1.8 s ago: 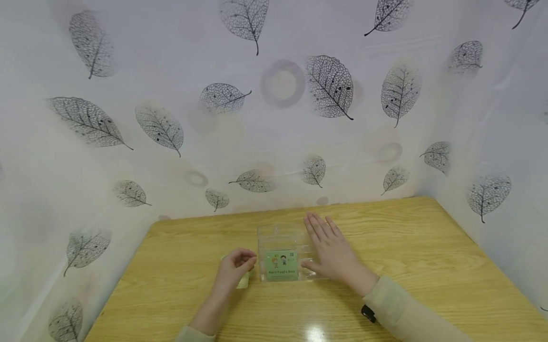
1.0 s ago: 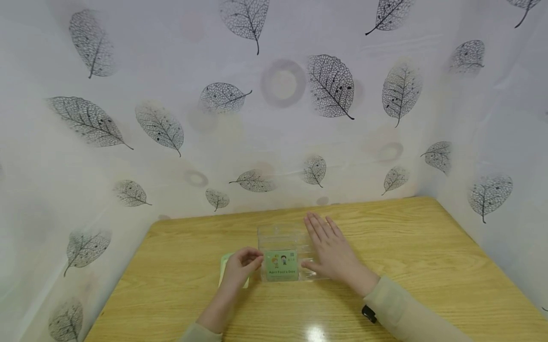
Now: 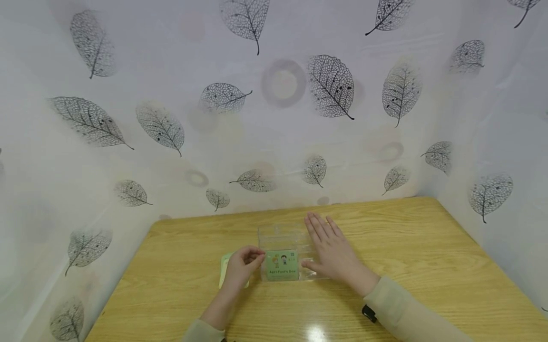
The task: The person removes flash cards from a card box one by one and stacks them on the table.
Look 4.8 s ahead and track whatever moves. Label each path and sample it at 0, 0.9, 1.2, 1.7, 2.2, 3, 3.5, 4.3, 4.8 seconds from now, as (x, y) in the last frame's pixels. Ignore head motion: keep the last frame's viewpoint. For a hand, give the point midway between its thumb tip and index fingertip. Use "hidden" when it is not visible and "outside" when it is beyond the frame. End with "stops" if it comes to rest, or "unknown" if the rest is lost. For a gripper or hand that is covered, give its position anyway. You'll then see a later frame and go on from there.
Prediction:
green April Fool's Day flash card: (282, 263) (282, 263) (281, 263) (280, 262) (278, 263) (276, 261) (275, 260) (273, 257) (270, 257)
left hand: (264, 256) (266, 259) (266, 258) (264, 257) (263, 256) (261, 254) (259, 252) (257, 250) (254, 249)

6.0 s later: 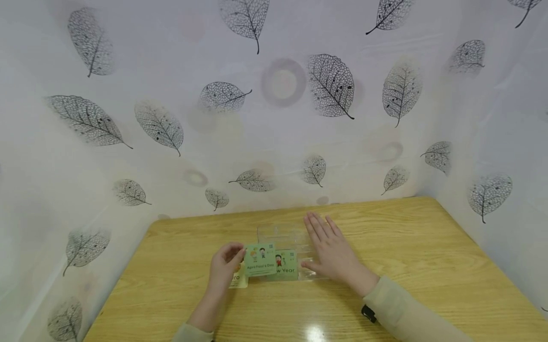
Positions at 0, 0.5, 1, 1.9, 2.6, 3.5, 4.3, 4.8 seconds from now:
green April Fool's Day flash card: (260, 259) (258, 260) (253, 261) (240, 263) (233, 265) (235, 266) stops
left hand: (244, 250) (241, 251) (236, 251) (221, 254) (215, 255) stops

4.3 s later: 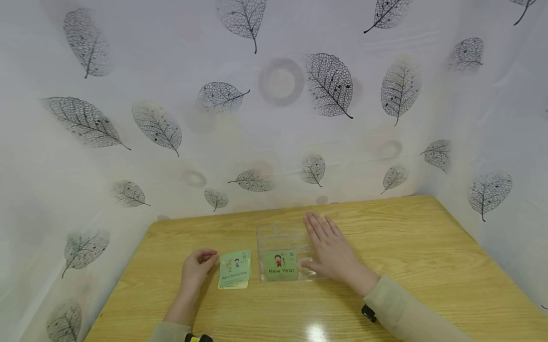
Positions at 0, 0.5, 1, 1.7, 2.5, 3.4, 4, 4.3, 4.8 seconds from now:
left hand: (215, 256) (215, 253) (216, 253) (220, 252) (228, 253) (238, 255) (246, 256) (250, 255) (255, 254)

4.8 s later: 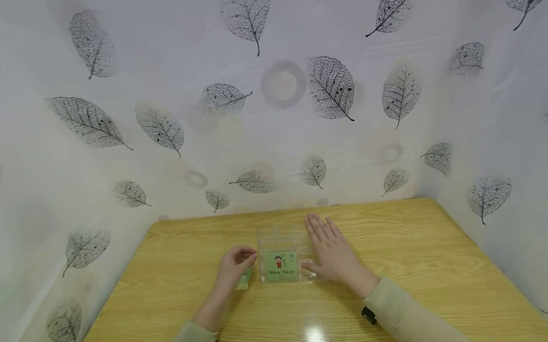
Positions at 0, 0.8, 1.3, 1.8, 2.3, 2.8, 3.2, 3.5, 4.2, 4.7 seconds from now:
left hand: (256, 255) (261, 253) (262, 254) (263, 255) (265, 257) (267, 258) (267, 257) (266, 256) stops

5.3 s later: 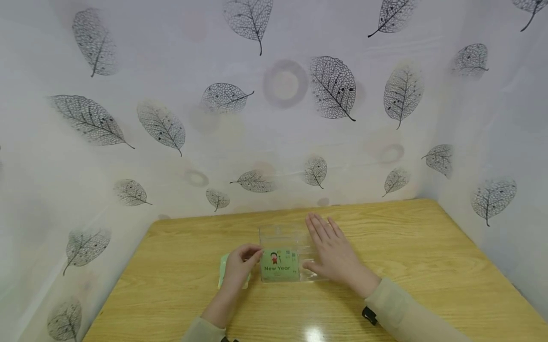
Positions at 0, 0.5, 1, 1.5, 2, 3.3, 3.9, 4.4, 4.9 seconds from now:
green New Year flash card: (277, 261) (276, 260) (275, 259) (275, 258) (272, 259) (265, 259) (259, 261) (255, 262) (249, 263)
left hand: (262, 251) (261, 251) (260, 250) (258, 249) (256, 248) (249, 249) (242, 250) (237, 251) (232, 252)

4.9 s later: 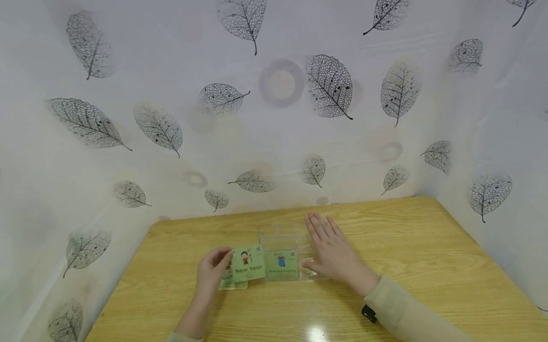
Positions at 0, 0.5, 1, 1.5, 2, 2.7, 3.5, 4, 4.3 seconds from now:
green New Year flash card: (248, 263) (242, 266) (235, 268) stops
left hand: (231, 253) (224, 253) (219, 256) (217, 256) (217, 257) (219, 256) (217, 254) stops

